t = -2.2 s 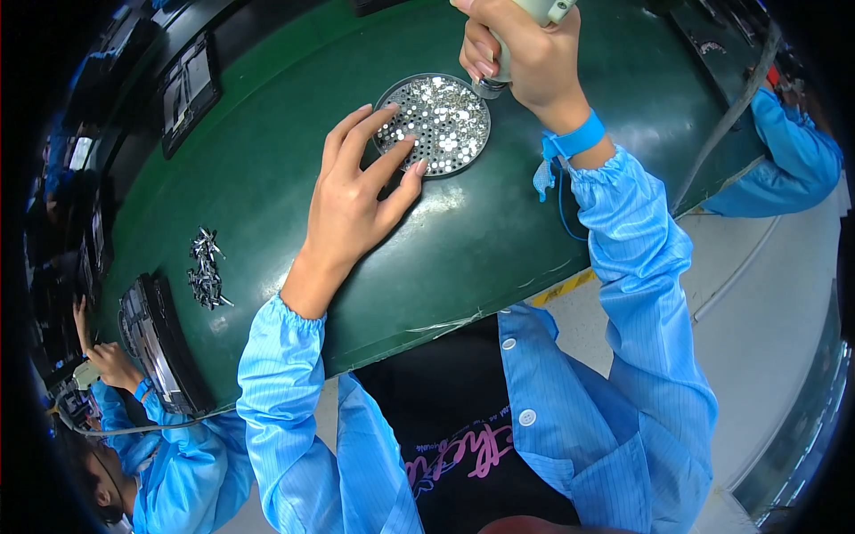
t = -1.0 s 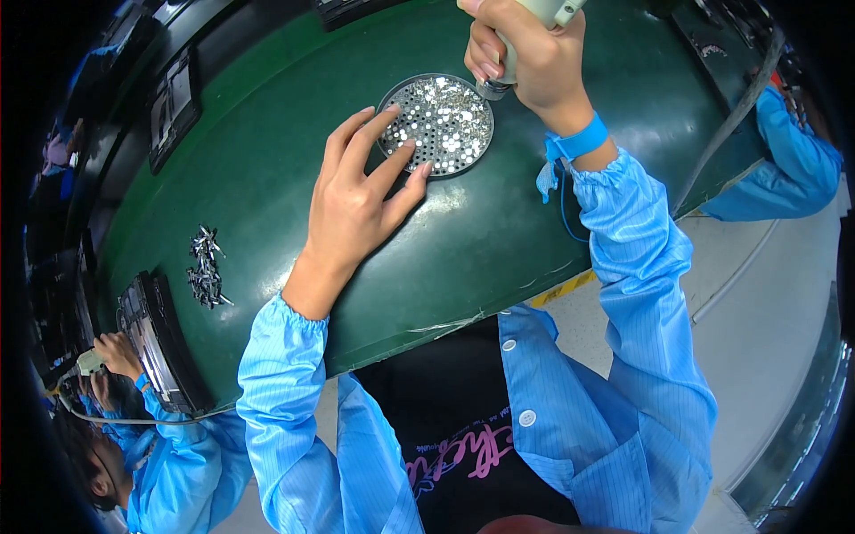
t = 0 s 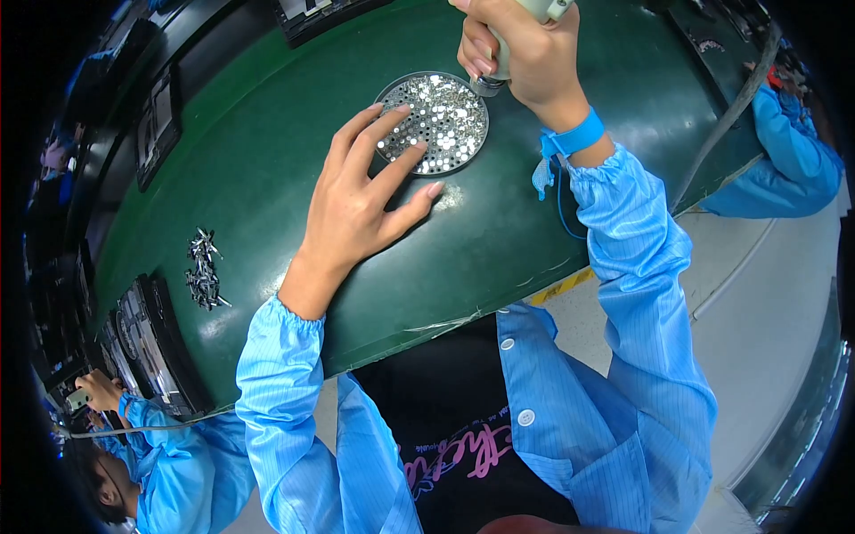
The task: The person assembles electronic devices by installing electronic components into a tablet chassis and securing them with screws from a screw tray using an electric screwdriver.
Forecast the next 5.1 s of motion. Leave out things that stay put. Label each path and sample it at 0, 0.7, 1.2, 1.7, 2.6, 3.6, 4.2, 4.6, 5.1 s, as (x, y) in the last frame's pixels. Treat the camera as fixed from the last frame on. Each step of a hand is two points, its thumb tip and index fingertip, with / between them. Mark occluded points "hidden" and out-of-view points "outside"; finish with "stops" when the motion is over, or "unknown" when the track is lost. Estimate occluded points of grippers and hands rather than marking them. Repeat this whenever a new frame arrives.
pale green electric screwdriver: (521, 24) (520, 23) (522, 23) (522, 24) (519, 23) (521, 25) (521, 22) (521, 20) (514, 5)
left hand: (428, 184)/(427, 145) (437, 190)/(434, 143) (436, 187)/(430, 146) (435, 187)/(438, 139) (437, 184)/(425, 142) (446, 186)/(441, 127) (440, 185)/(431, 137) (446, 183)/(435, 130) (431, 189)/(415, 128)
right hand: outside outside outside (476, 5)/(446, 3) outside outside outside outside (446, 5)/outside

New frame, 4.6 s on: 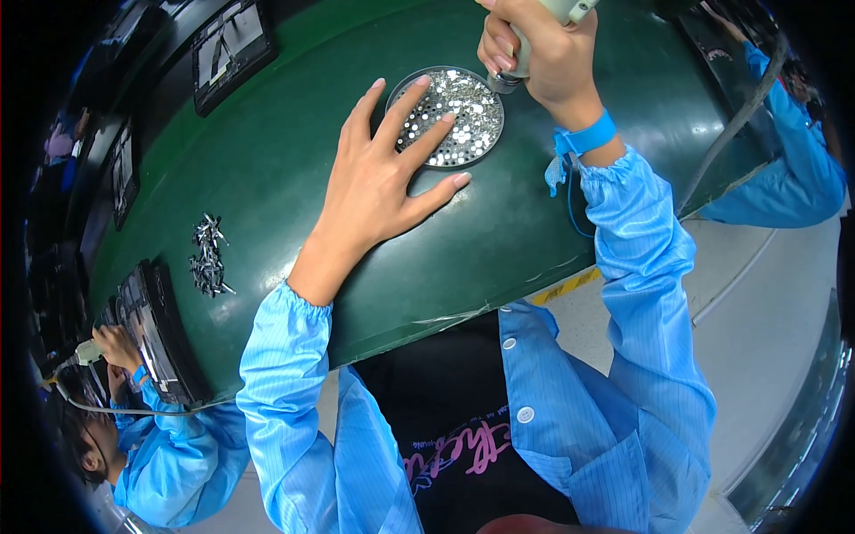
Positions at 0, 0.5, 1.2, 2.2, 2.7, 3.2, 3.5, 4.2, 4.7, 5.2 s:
pale green electric screwdriver: (542, 21) (537, 6) (491, 14) (486, 19) (487, 18) (482, 22) (523, 2) (482, 45) (497, 58) (477, 55)
left hand: (458, 178)/(450, 125) (444, 184)/(430, 122) (309, 175)/(304, 164) (302, 167)/(298, 166) (302, 167)/(298, 163) (307, 167)/(301, 162) (395, 179)/(386, 138) (412, 196)/(424, 186) (409, 202)/(421, 195) (397, 197)/(410, 191)
right hand: outside (470, 1)/outside (422, 30)/(405, 35) (410, 37)/(401, 40) (410, 36)/(400, 39) (422, 35)/(400, 40) (460, 7)/(404, 13) (434, 18)/(336, 33) (382, 48)/(343, 63) (357, 68)/(317, 83)

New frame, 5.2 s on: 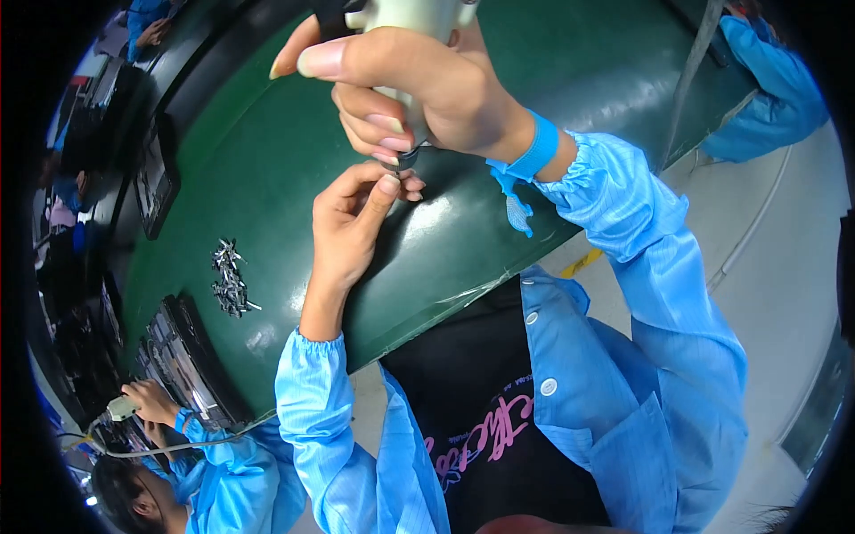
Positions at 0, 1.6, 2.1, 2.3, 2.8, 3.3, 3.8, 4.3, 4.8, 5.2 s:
pale green electric screwdriver: (414, 27) (436, 30) outside outside outside outside outside stops
open black tablet chassis: (156, 174) (156, 174) (156, 174) (135, 235) (114, 233) (344, 265) stops
small metal strip component: hidden hidden hidden hidden hidden hidden (240, 259) (202, 246) (223, 224) (256, 211)
left hand: (392, 182)/(405, 175) (400, 179)/(411, 163) (121, 227)/(119, 233) (139, 254)/(138, 278) (110, 238)/(117, 244) (340, 318)/(325, 309) (250, 245)/(235, 257) (202, 257)/(200, 249) (217, 236)/(221, 225) (252, 227)/(253, 215)
right hand: (315, 61)/(289, 85) (345, 48)/(307, 80) (449, 9)/(403, 7) (477, 0)/outside outside outside outside outside stops

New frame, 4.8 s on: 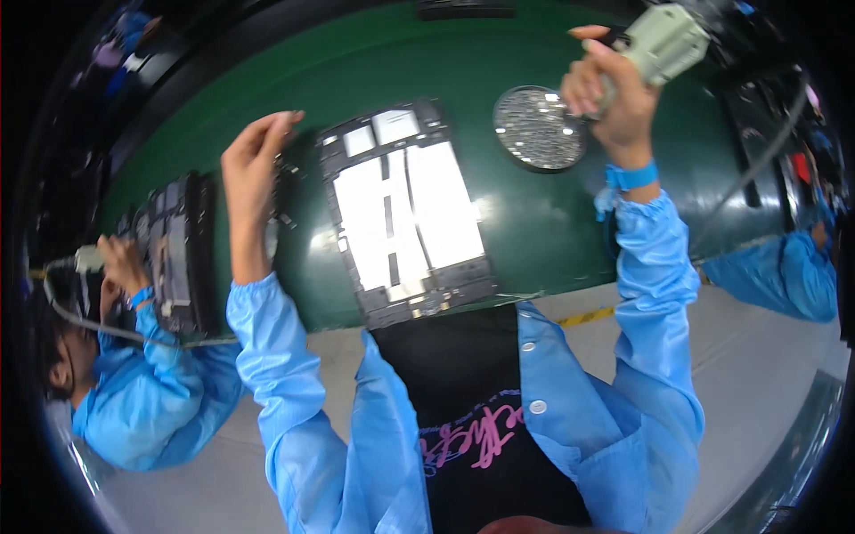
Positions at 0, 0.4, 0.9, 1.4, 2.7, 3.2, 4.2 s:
pale green electric screwdriver: (648, 56) (648, 57) (653, 56) outside (340, 103) (342, 71) (324, 107)
small metal strip component: (297, 115) (331, 123) (337, 126) (370, 154) (354, 166) (362, 160) (365, 158)
left hand: (285, 121)/(292, 115) (321, 134)/(324, 126) (325, 135)/(328, 127) (358, 161)/(358, 155) (344, 160)/(353, 156) (352, 164)/(358, 158) (353, 161)/(359, 157)
right hand: (604, 48)/(574, 32) (601, 47)/(574, 33) (604, 45)/(575, 32) (374, 5)/(344, 24) (286, 85)/(296, 105) (285, 75)/(276, 80) (343, 42)/(278, 103)

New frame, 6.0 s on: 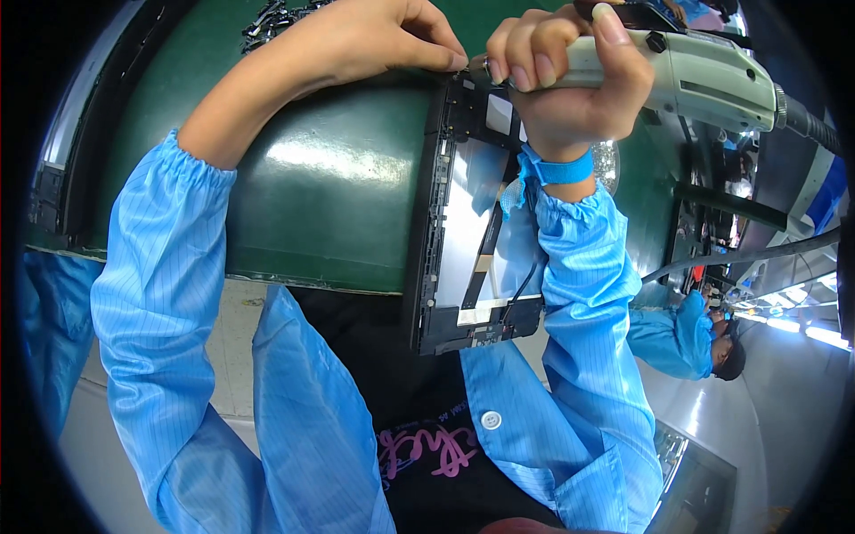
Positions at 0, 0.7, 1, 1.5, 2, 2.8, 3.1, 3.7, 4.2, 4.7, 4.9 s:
pale green electric screwdriver: (655, 72) (642, 51) (612, 36) (558, 17) outside outside (664, 71) (697, 191) (703, 210) stops
open black tablet chassis: (481, 216) (481, 216) (481, 216) (481, 216) (481, 216) (535, 241) (555, 135) outside stops
open black tablet chassis: hidden hidden hidden hidden hidden hidden hidden hidden outside outside (471, 168)
left hand: (466, 60)/(465, 64) (466, 61)/(461, 61) (435, 68)/(432, 67) (435, 55)/(436, 53) (413, 49)/(414, 47) (446, 349)/(471, 290) (440, 230)/(463, 152) outside unknown
right hand: (647, 45)/outside (775, 103)/outside (764, 92)/outside outside outside outside (703, 2)/outside (686, 161)/(683, 148) (686, 169)/(682, 154) (689, 180)/(682, 166) (686, 184)/(680, 169)

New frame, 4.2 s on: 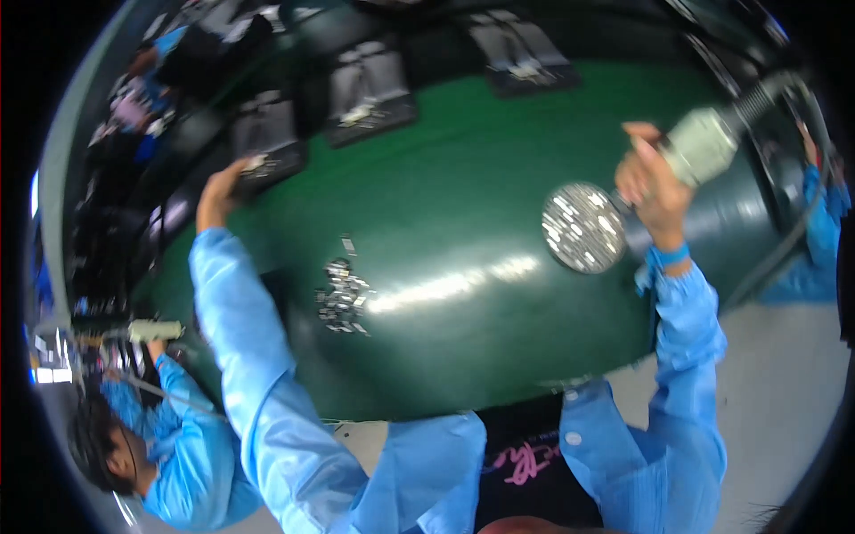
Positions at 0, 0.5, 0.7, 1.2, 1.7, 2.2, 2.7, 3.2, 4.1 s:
pale green electric screwdriver: (688, 154) (668, 177) (666, 179) (662, 178) (650, 182) (652, 190) (650, 187) (663, 194) (675, 191)
open black tablet chassis: (267, 139) (349, 252) (449, 324) (465, 322) stops
small metal strip component: hidden hidden hidden (313, 229) (335, 220) (321, 219) (329, 219) (318, 212) (350, 252)
left hand: (224, 171)/(228, 181) (328, 313)/(323, 314) (424, 378)/(412, 362) (313, 230)/(306, 225) (335, 231)/(327, 219) (326, 228)/(317, 220) (325, 227)/(319, 219) (313, 221)/(303, 215) (347, 264)/(347, 254)
right hand: (632, 136)/(618, 121) (615, 174)/(602, 163) (616, 181)/(601, 170) (605, 191)/(595, 183) (593, 188)/(578, 185) (592, 194)/(582, 192) (592, 192)/(583, 181) (607, 195)/(593, 181) (625, 188)/(602, 171)

